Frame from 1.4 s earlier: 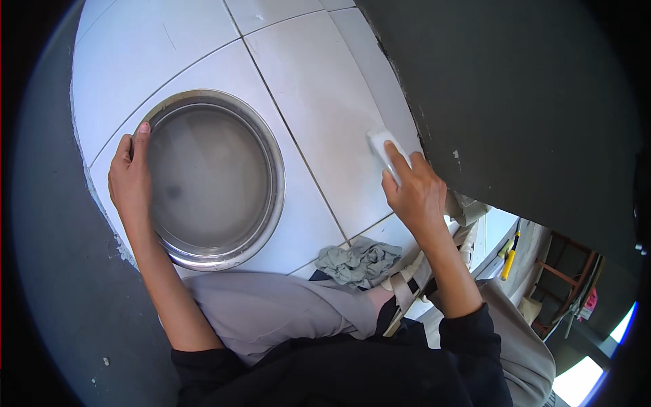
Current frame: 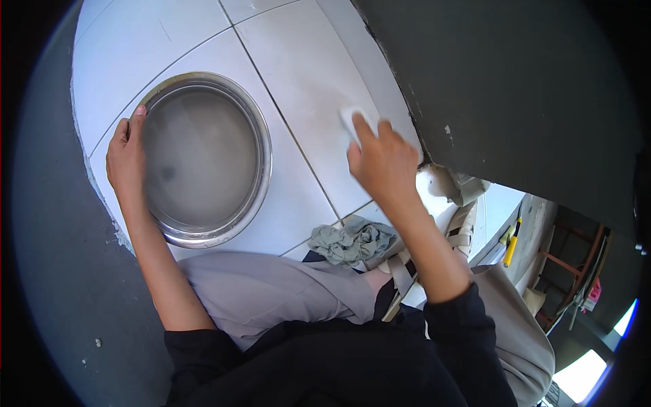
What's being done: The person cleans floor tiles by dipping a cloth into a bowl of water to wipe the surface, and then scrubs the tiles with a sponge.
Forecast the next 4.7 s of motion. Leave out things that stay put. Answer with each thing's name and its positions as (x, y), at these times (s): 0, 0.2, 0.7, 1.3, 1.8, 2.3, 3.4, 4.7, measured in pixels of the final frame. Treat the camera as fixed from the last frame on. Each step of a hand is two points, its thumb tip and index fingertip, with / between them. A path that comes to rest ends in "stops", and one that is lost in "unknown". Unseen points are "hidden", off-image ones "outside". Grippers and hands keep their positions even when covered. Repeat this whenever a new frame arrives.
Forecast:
white scrubbing sponge: (360, 129) (356, 103) (342, 141) (220, 179) (342, 163) (347, 148) (308, 67) (292, 118)
left hand: (140, 105)/(138, 141) (139, 103)/(137, 139) (140, 104)/(136, 142) (136, 108)/(140, 134) (137, 107)/(143, 127) (132, 104)/(139, 119) (130, 102)/(136, 112) (129, 101)/(135, 114)
right hand: (358, 147)/(358, 117) (355, 121)/(355, 93) (341, 163)/(341, 134) (237, 198)/(224, 174) (343, 187)/(343, 149) (350, 168)/(347, 141) (312, 89)/(308, 62) (309, 144)/(290, 113)

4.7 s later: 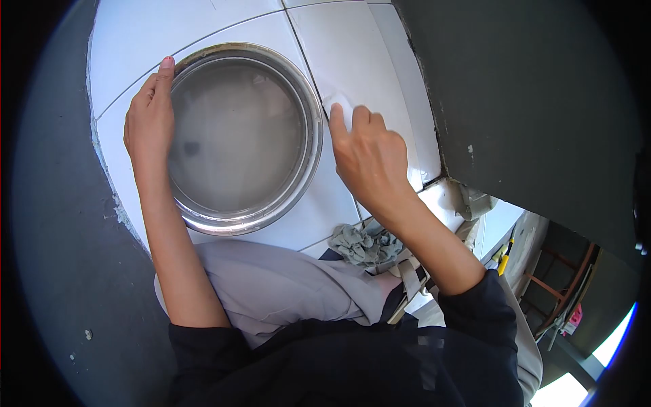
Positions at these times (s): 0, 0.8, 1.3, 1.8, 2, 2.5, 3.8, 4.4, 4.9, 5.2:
white scrubbing sponge: (343, 114) (343, 118) (348, 119) (336, 98) (354, 139) (362, 167) (369, 148) (363, 108) (376, 150) (375, 108)
right hand: (355, 142)/(342, 109) (360, 139)/(348, 118) (366, 137)/(364, 130) (353, 122)/(353, 111) (368, 161)/(367, 150) (380, 189)/(363, 164) (367, 168)/(367, 135) (363, 136)/(364, 106) (373, 173)/(377, 144) (375, 132)/(378, 102)

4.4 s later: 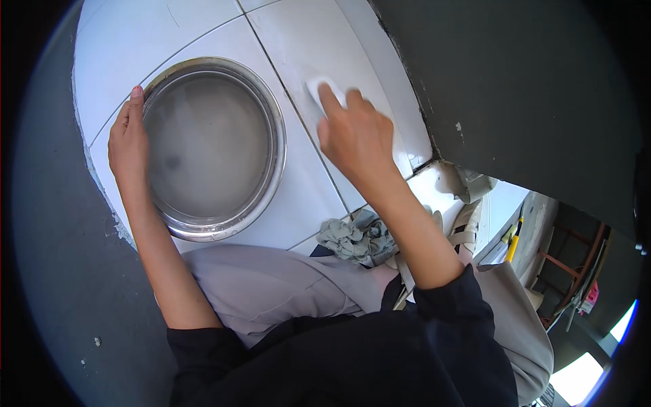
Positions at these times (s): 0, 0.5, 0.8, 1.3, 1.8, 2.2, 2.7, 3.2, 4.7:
white scrubbing sponge: (329, 99) (348, 140) (343, 96) (356, 116) (370, 144) (377, 106) (393, 118) (385, 90) (396, 113)
right hand: (333, 127)/(329, 96) (348, 164)/(348, 134) (346, 121)/(345, 90) (360, 141)/(361, 113) (373, 162)/(373, 138) (378, 127)/(378, 102) (393, 137)/(393, 110) (393, 106)/(389, 81) (397, 129)/(400, 103)

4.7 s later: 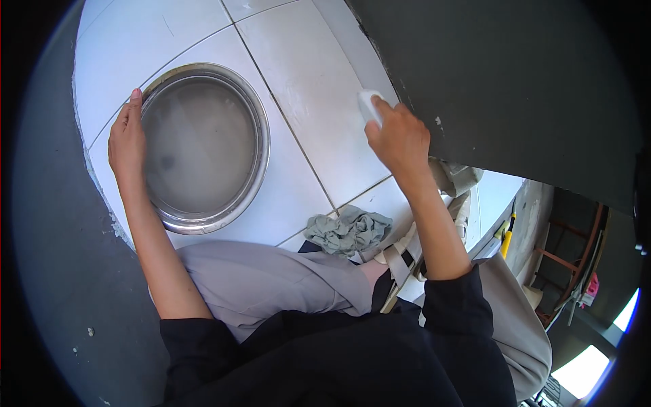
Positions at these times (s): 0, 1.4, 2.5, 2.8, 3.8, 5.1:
white scrubbing sponge: (374, 110) (250, 117) (350, 156) (352, 162) (340, 133) (349, 135)
right hand: (376, 124)/(378, 100) (266, 132)/(259, 96) (353, 175)/(356, 140) (356, 176)/(361, 148) (339, 155)/(344, 133) (350, 159)/(353, 136)

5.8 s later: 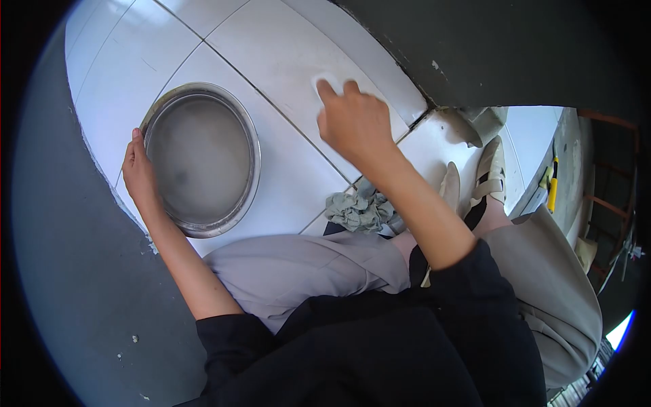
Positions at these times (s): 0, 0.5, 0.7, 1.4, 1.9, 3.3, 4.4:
white scrubbing sponge: (327, 93) (312, 75) (327, 119) (302, 78) (307, 103) (317, 117) (300, 101)
right hand: (332, 115)/(327, 88) (323, 99)/(320, 82) (339, 143)/(336, 125) (315, 102)/(305, 78) (318, 127)/(305, 102) (326, 134)/(312, 108) (312, 123)/(297, 100)

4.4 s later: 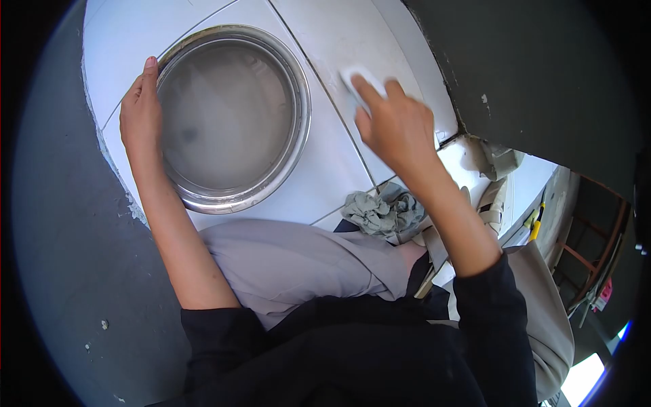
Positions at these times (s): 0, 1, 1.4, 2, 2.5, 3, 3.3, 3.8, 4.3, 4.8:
white scrubbing sponge: (363, 89) (340, 71) (352, 102) (360, 109) (363, 119) (369, 124) (355, 79) (377, 112) (383, 109) (391, 104)
right hand: (368, 115)/(361, 87) (351, 106)/(339, 69) (361, 134)/(349, 95) (365, 127)/(358, 101) (365, 139)/(353, 107) (368, 145)/(361, 111) (358, 113)/(355, 82) (375, 133)/(369, 99) (384, 128)/(383, 102) (390, 123)/(387, 93)

